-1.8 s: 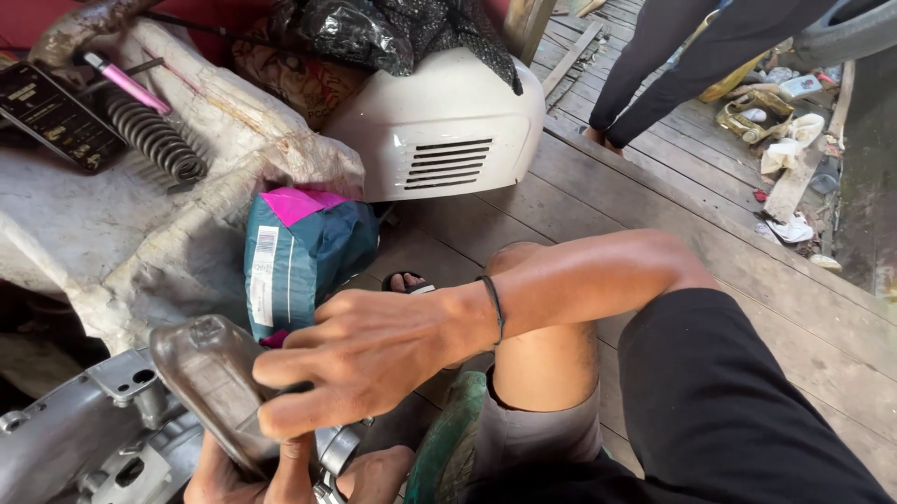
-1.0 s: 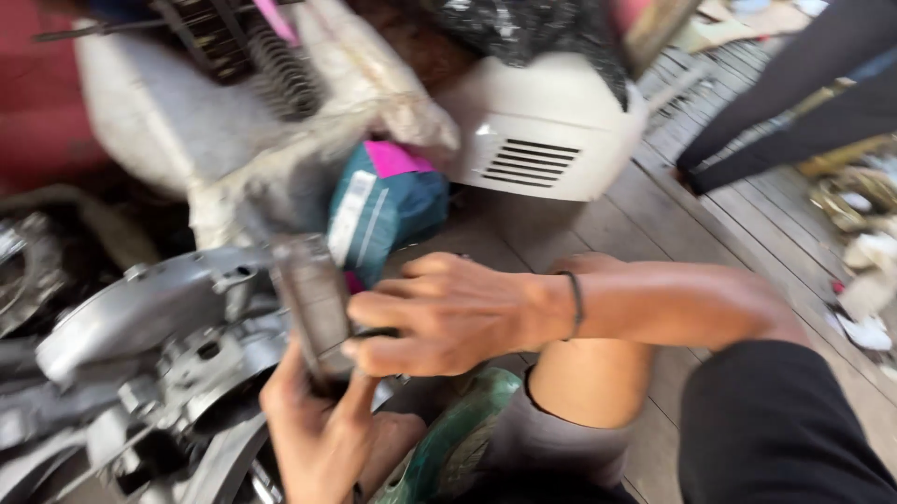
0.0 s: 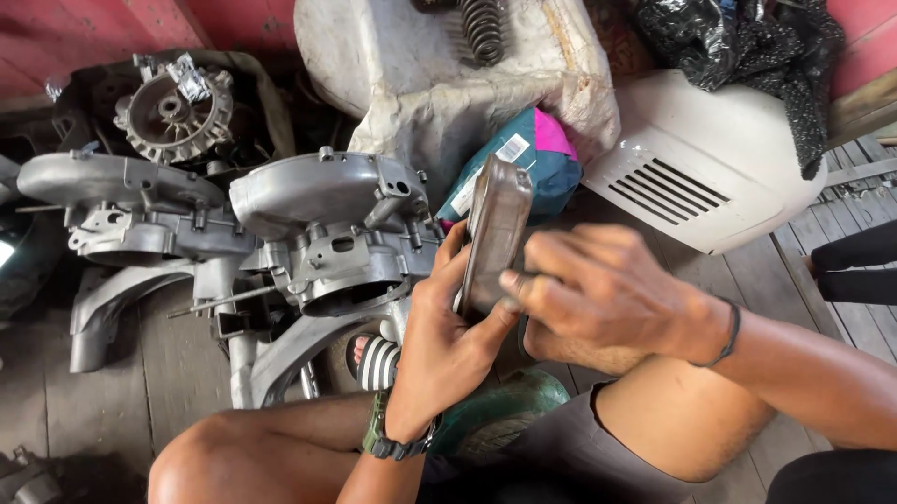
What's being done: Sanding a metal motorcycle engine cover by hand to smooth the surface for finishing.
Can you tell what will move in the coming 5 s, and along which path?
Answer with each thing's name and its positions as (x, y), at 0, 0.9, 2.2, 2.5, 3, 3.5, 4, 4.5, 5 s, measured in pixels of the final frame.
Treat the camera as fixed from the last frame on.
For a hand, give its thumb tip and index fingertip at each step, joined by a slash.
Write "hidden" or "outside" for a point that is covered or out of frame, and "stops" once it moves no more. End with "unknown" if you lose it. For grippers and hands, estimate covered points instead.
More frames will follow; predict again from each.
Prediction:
small folded piece of sandpaper: (502, 284) (516, 262) (552, 239) (551, 241) (545, 245) (546, 243) (545, 243) (542, 243) (537, 249)
left hand: (511, 312)/(520, 254) (503, 298)/(507, 227) (497, 302)/(505, 210) (499, 304)/(510, 243) (497, 306)/(507, 227) (501, 310)/(515, 236) (511, 306)/(526, 262) (508, 313)/(521, 285) (509, 318)/(523, 282)
right hand: (515, 280)/(522, 267) (533, 261)/(529, 253) (529, 229)/(554, 227) (530, 237)/(559, 241) (532, 237)/(560, 239) (533, 240)/(558, 245) (541, 267)/(558, 266) (535, 258)/(570, 268) (526, 264)/(557, 265)

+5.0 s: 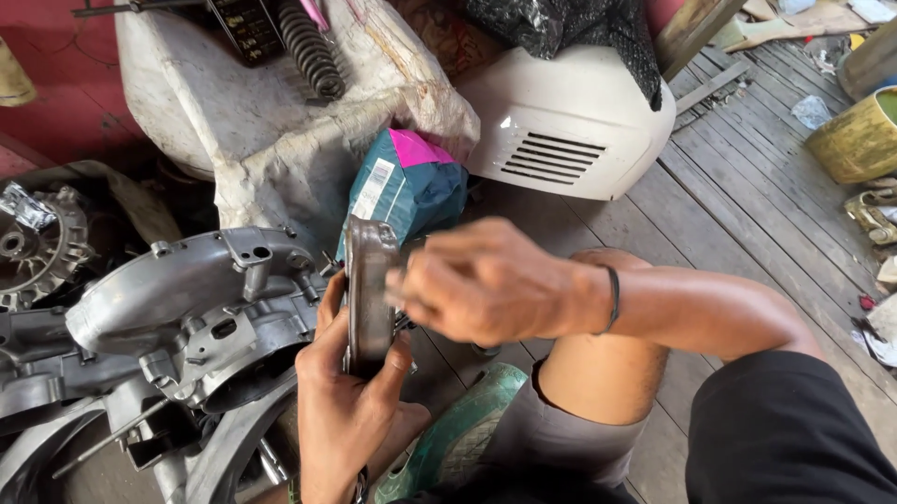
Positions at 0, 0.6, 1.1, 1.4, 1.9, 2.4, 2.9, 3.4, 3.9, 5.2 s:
metal engine cover: (370, 294) (362, 298) (363, 296) (359, 297) (362, 299) (360, 300) (355, 286) (346, 284) (343, 281) (340, 278)
small folded piece of sandpaper: (397, 284) (380, 326) (378, 321) (376, 313) (379, 317) (378, 312) (395, 300) (407, 281) (410, 265) (407, 270)
left hand: (403, 356)/(403, 316) (397, 360)/(394, 311) (399, 358)/(393, 312) (398, 354)/(390, 309) (399, 361)/(388, 304) (390, 353)/(388, 316) (382, 354)/(374, 305) (376, 353)/(369, 306) (376, 353)/(358, 285) (376, 356)/(354, 282)
right hand: (395, 300)/(418, 294) (385, 312)/(407, 307) (379, 306)/(407, 302) (382, 298)/(411, 298) (383, 305)/(419, 303) (388, 299)/(401, 292) (399, 293)/(419, 284) (392, 279)/(422, 275) (392, 270)/(419, 260) (392, 278)/(420, 270)

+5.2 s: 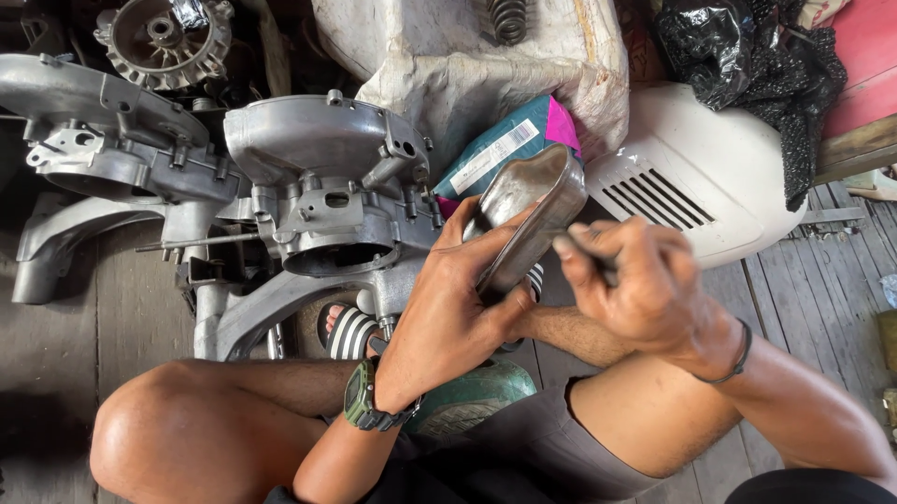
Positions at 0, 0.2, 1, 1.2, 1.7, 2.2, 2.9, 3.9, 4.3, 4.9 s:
metal engine cover: (530, 218) (534, 223) (536, 222) (537, 221) (536, 223) (518, 227) (530, 230) (510, 245) (521, 249) (512, 249)
small folded piece of sandpaper: (577, 244) (590, 237) (553, 249) (576, 248) (574, 247) (548, 245) (585, 222) (551, 252) (536, 275) (542, 270)
left hand: (520, 305)/(541, 228) (521, 306)/(540, 243) (522, 304)/(543, 234) (524, 303)/(547, 230) (525, 302)/(548, 239) (517, 299)/(537, 243) (521, 304)/(543, 243) (515, 313)/(529, 271) (522, 318)/(534, 269) (517, 324)/(529, 284)
right hand: (557, 243)/(593, 250) (562, 243)/(592, 249) (554, 243)/(587, 244) (556, 240)/(588, 239) (555, 250)/(580, 245) (536, 250)/(568, 252) (560, 233)/(591, 238) (546, 249)/(585, 265) (542, 260)/(579, 282) (547, 254)/(586, 282)

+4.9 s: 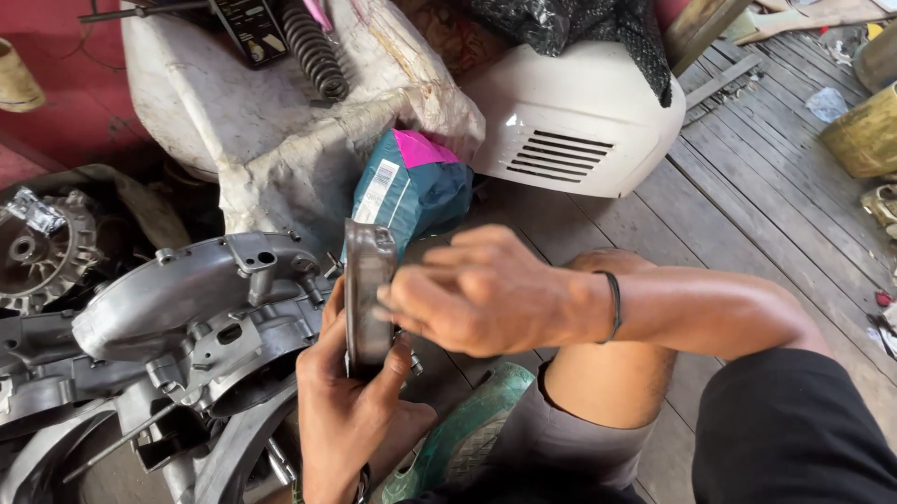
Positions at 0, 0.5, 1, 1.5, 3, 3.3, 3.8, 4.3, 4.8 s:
metal engine cover: (370, 294) (365, 295) (368, 302) (371, 300) (372, 302) (366, 302) (360, 291) (354, 281) (352, 278)
small folded piece of sandpaper: (384, 309) (378, 324) (382, 320) (400, 272) (389, 307) (395, 267) (425, 249) (397, 292) (390, 286)
left hand: (410, 356)/(403, 315) (409, 359)/(399, 310) (405, 364)/(398, 316) (404, 361)/(395, 308) (404, 363)/(401, 321) (397, 359)/(392, 332) (384, 357)/(380, 293) (384, 352)/(369, 286) (379, 352)/(367, 290)
right hand: (386, 290)/(426, 299) (378, 304)/(416, 304) (389, 303)/(415, 300) (391, 280)/(430, 285) (395, 293)/(425, 293) (398, 272)/(432, 270) (406, 255)/(439, 237) (392, 285)/(411, 280) (389, 278)/(417, 270)

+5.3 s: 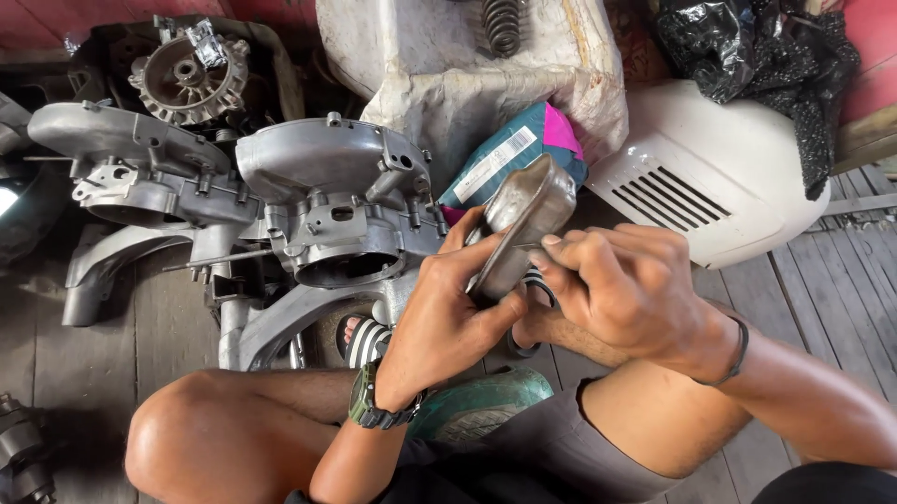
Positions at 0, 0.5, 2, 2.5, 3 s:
metal engine cover: (524, 227) (518, 224) (487, 212) (423, 189) (425, 185)
small folded piece of sandpaper: (540, 251) (540, 248) (634, 74) hidden hidden
left hand: (517, 303)/(533, 231) (512, 300)/(528, 232) (490, 280)/(497, 222) (447, 241)/(444, 219) (444, 229)/(435, 226)
right hand: (544, 240)/(572, 244) (544, 239)/(568, 243) (612, 67)/(614, 68) unknown

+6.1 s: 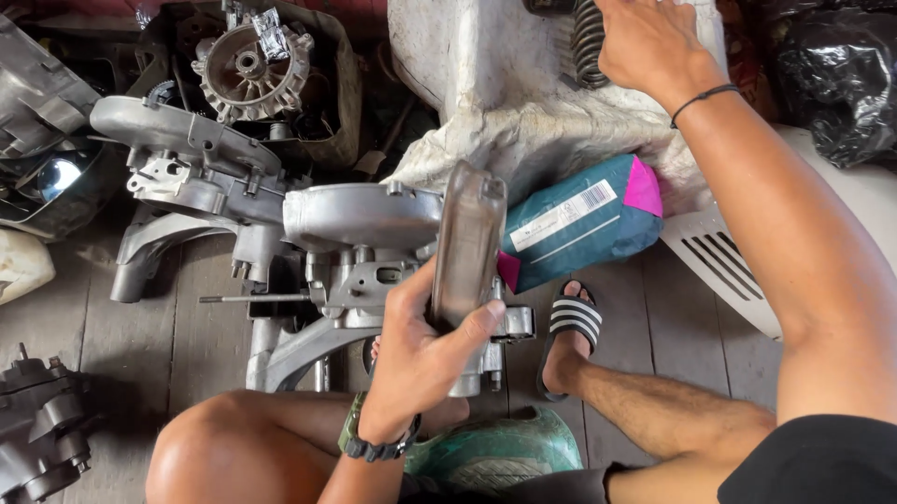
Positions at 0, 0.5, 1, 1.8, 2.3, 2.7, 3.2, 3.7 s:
metal engine cover: (468, 246) (479, 254) (473, 250) (532, 287) (568, 348) (572, 365) stops
small folded piece of sandpaper: hidden hidden hidden (632, 265) (645, 359) (615, 364) (597, 380) (597, 377)
left hand: (494, 314)/(493, 278) (501, 317)/(500, 276) (496, 314)/(495, 279) (541, 360)/(538, 308) (565, 422)/(578, 360) (564, 440)/(585, 373) (571, 445)/(591, 386) (567, 446)/(587, 375)

